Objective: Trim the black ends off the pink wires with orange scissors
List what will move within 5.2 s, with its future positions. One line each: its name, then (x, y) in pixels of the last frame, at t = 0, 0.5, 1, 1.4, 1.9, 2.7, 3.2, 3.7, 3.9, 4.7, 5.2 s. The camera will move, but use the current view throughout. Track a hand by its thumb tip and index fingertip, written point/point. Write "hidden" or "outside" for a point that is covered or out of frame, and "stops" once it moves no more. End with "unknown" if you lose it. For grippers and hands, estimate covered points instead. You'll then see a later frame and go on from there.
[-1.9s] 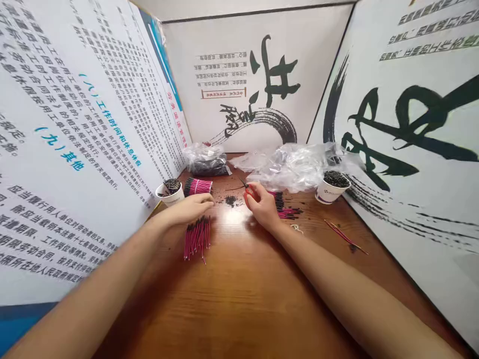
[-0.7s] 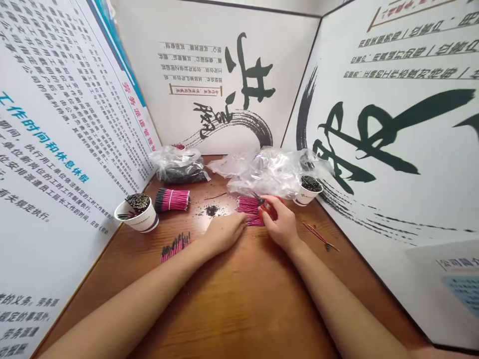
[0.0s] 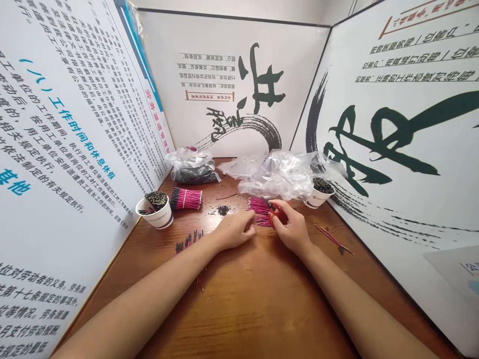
orange-handled scissors: (272, 211) (264, 220) (258, 218) (247, 215) stops
left hand: (251, 228)/(252, 228) (258, 228)/(259, 227) (233, 201)/(233, 208) (232, 205)/(228, 215) stops
right hand: (271, 214)/(268, 203) (265, 222)/(259, 208) (258, 220)/(253, 207) (250, 220)/(242, 208) stops

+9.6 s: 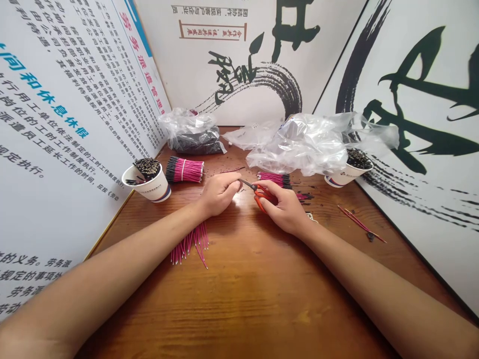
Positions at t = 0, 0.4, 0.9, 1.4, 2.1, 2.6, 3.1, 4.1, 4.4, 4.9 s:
left hand: (239, 181)/(233, 193) (239, 182)/(234, 194) (239, 182)/(232, 193) (239, 181)/(237, 193) (238, 183)/(244, 192) stops

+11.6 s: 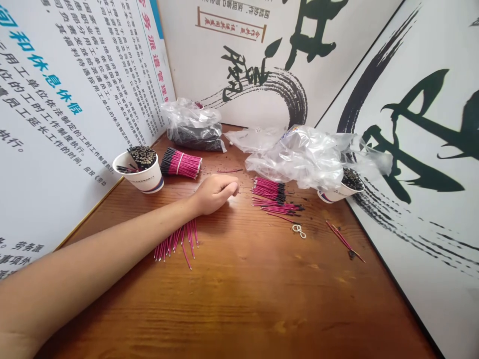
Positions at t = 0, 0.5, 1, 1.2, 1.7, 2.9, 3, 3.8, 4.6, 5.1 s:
orange-handled scissors: hidden hidden hidden (274, 197) (252, 200) (251, 198) (252, 198) (255, 198) (250, 203) (251, 203)
left hand: (238, 183)/(233, 198) (237, 183)/(233, 197) (236, 181)/(234, 194) (237, 183)/(235, 192) (235, 186)/(237, 195) (238, 187)/(239, 196) (236, 185)/(239, 192) (235, 180)/(220, 190) stops

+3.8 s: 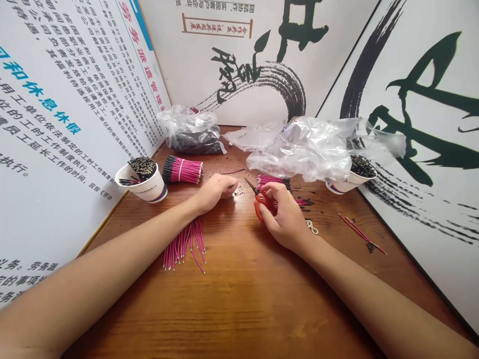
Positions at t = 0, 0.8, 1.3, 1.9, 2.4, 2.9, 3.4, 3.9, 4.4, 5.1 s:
left hand: (237, 181)/(222, 192) (239, 185)/(224, 190) (238, 188)/(224, 190) (238, 175)/(233, 185) (239, 179)/(231, 191) stops
right hand: (260, 204)/(259, 189) (256, 208)/(255, 198) (257, 208)/(255, 198) (256, 208)/(252, 194) stops

